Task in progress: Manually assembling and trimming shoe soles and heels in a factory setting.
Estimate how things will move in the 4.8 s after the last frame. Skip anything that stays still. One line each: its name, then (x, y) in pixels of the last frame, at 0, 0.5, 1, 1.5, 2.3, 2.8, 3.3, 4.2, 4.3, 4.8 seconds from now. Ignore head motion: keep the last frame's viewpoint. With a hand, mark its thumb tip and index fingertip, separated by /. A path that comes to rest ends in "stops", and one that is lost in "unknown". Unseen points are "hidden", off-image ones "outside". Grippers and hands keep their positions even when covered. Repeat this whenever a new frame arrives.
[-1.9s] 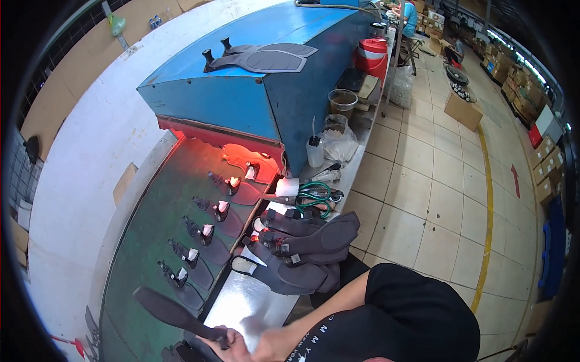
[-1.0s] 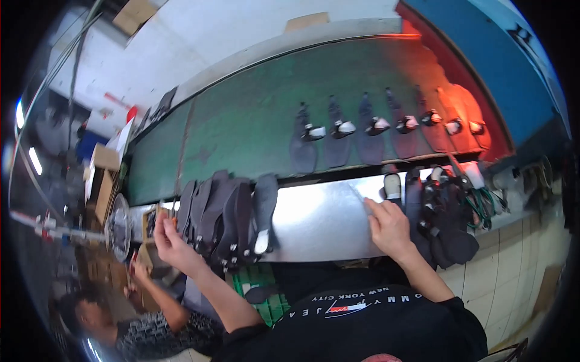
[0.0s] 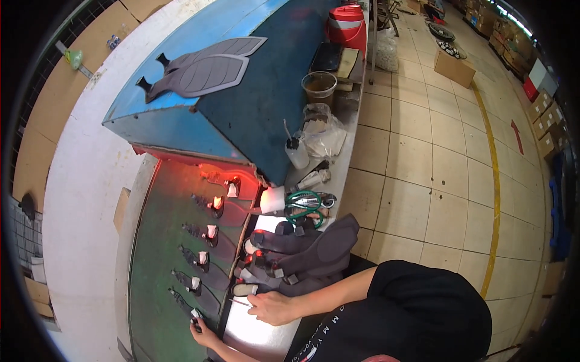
dark gray shoe sole: (201, 326) (228, 321) (238, 347) outside outside outside outside outside stops
black high heel with white base: (196, 319) (212, 336) outside outside outside outside outside outside stops
thin metal tool with wooden handle: (252, 306) (265, 308) stops
left hand: (197, 318)/(194, 321) (227, 332)/(219, 329) outside/(245, 361) outside outside outside outside outside stops
right hand: (262, 320)/(256, 313) (255, 309)/(256, 306) outside/(232, 349) outside outside outside outside outside outside outside

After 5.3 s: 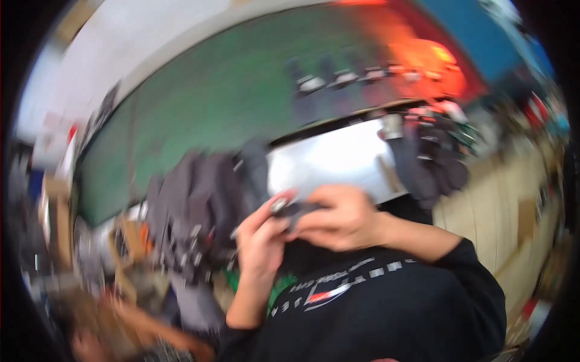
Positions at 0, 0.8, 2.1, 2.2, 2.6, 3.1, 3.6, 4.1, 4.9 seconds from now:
dark gray shoe sole: (308, 212) (389, 183) (374, 160) (343, 161) (313, 122) (361, 107) (359, 117) (394, 124) (387, 129)
black high heel with white base: (282, 208) (351, 189) (284, 218) (280, 216) (272, 195) (314, 176) (313, 183) (336, 178) (332, 178)
thin metal tool with wooden handle: (382, 161) (382, 161) (382, 161) (382, 161) (360, 157) (375, 179) (360, 182) (357, 183) (349, 177)
left hand: (275, 219)/(280, 194) (342, 191)/(349, 174) (283, 199)/(282, 193) (275, 197)/(275, 192) (253, 176)/(260, 190) (293, 158)/(304, 158) (296, 158)/(304, 157) (303, 143)/(322, 147) (280, 166)/(322, 163)
right hand: (305, 235)/(304, 226) (376, 192)/(382, 182) (357, 141)/(352, 140) (364, 128)/(358, 126) (345, 159)/(341, 143) (363, 187)/(346, 153) (348, 186)/(337, 157) (347, 193)/(328, 160) (350, 184)/(351, 180)

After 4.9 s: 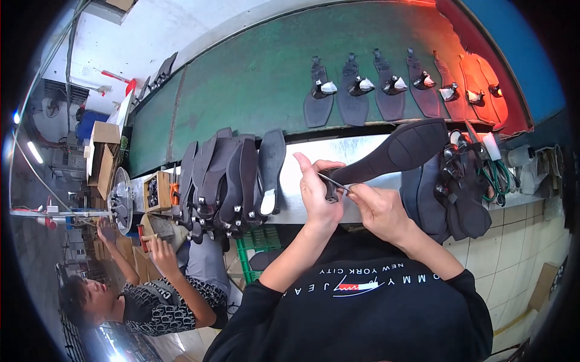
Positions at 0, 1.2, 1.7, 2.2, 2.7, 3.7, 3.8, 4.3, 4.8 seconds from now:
dark gray shoe sole: (385, 157) (219, 166) stops
black high heel with white base: (331, 186) (205, 202) stops
dark gray shoe sole: (318, 102) (318, 102) (311, 105) (338, 100) (391, 170) (367, 200) (366, 202) (364, 208) (368, 204)
black high heel with white base: (324, 89) (324, 89) (316, 91) (324, 92) (344, 190) (337, 195) (336, 196) (339, 205) (346, 200)
thin metal tool with wooden handle: (348, 190) (381, 154) (386, 178) (385, 170) stops
left hand: (289, 161)/(332, 169) (175, 217)/(173, 212) (313, 95)/(299, 85) (323, 102)/(316, 92) (331, 193)/(333, 173) (331, 205)/(332, 183) (331, 206)/(332, 184) (330, 214)/(335, 192) (334, 207)/(344, 183)
right hand: (354, 197)/(356, 193) (385, 169)/(380, 152) (380, 175)/(378, 160) (383, 166)/(385, 156) (382, 199)/(400, 180) (372, 214)/(362, 190) (370, 213)/(361, 187) stops

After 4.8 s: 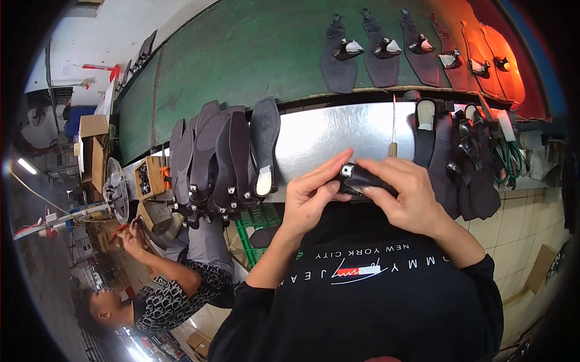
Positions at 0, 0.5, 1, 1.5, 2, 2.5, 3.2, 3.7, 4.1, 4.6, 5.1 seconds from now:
dark gray shoe sole: (373, 181) (370, 180) (368, 183) (358, 185) (358, 189) (360, 194) (345, 160) (319, 126) (337, 125) (347, 125) (337, 140)
black high heel with white base: (348, 176) (345, 174) (341, 174) (329, 180) (330, 192) (333, 200) (292, 191) (297, 188) (312, 190) (309, 187) (294, 192)
thin metal tool with wooden handle: (393, 142) (393, 142) (393, 142) (393, 142) (393, 142) (393, 142) (388, 134) (385, 128) (337, 192) (337, 192) (342, 186)
left hand: (336, 186)/(346, 159) (336, 185)/(344, 158) (336, 182)/(341, 156) (327, 179)/(341, 157) (324, 179)/(340, 168) (339, 188)/(345, 183) (293, 173)/(298, 166) (289, 168)/(295, 160) (305, 162)/(315, 161) (281, 162)/(311, 163) (249, 180)/(302, 175)
right hand: (373, 192)/(364, 166) (369, 193)/(361, 188) (359, 201)/(361, 189) (356, 206)/(356, 198) (354, 192)/(365, 186) (358, 196)/(365, 191) (369, 138)/(369, 124) (396, 146)/(386, 130) (346, 197)/(334, 165) (344, 196)/(335, 166) (346, 190)/(334, 192)

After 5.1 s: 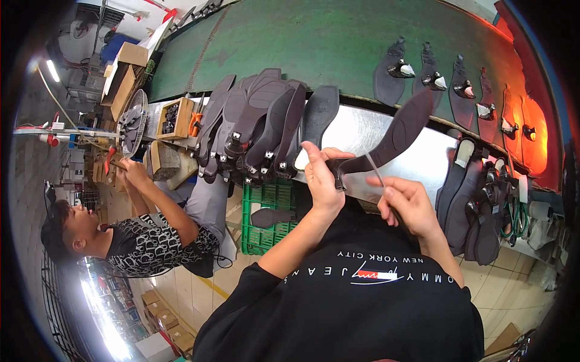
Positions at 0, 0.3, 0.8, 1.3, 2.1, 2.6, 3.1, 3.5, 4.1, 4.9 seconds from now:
dark gray shoe sole: (391, 143) (404, 166) (378, 105) (347, 107) (416, 108) (422, 122) (81, 162) (222, 116) (226, 113) (226, 113)
black high heel with white base: (337, 175) (340, 180) (345, 174) (329, 183) (368, 153) (375, 155) (116, 180) (206, 148) (214, 150) (214, 150)
thin metal tool with wooden handle: (382, 185) (365, 193) (373, 194) (359, 179) (407, 166) (411, 164) (413, 151) (408, 155) hidden hidden
left hand: (299, 148)/(349, 162) (295, 155)/(355, 168) (330, 136)/(341, 142) (316, 158)/(335, 161) (363, 121)/(377, 133) (377, 142)/(386, 132) (107, 179)/(99, 164) (204, 134)/(210, 135) (211, 192)/(222, 173) (372, 119)/(379, 118)
right hand: (384, 190)/(371, 189) (373, 198)/(371, 192) (383, 200)/(376, 200) (369, 178)/(370, 183) (414, 146)/(408, 157) (416, 154)/(409, 164) (417, 154)/(410, 166) (411, 160)/(405, 170) (396, 151)/(391, 163) (484, 232)/(462, 228)

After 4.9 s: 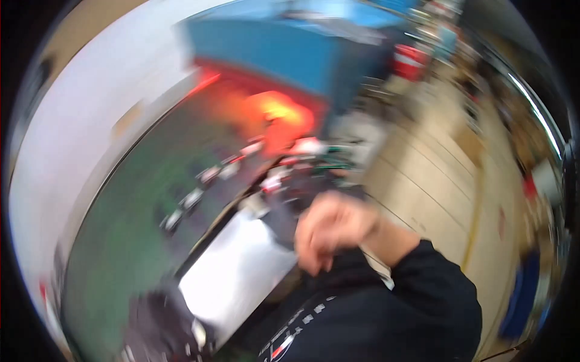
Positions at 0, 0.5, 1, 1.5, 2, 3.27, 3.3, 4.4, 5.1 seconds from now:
left hand: (223, 244)/(226, 236) (259, 241)/(262, 236) (235, 321)/(234, 324) (236, 311)/(225, 320) (237, 314)/(227, 322) (239, 310)/(227, 316) (239, 310)/(227, 316) stops
right hand: (314, 245)/(307, 257) (511, 115)/(510, 117) (345, 235)/(324, 237) (254, 232)/(255, 238) (256, 231)/(256, 238) (260, 237)/(257, 242) (260, 238)/(257, 242) (260, 245)/(257, 248) (261, 248)/(258, 250)

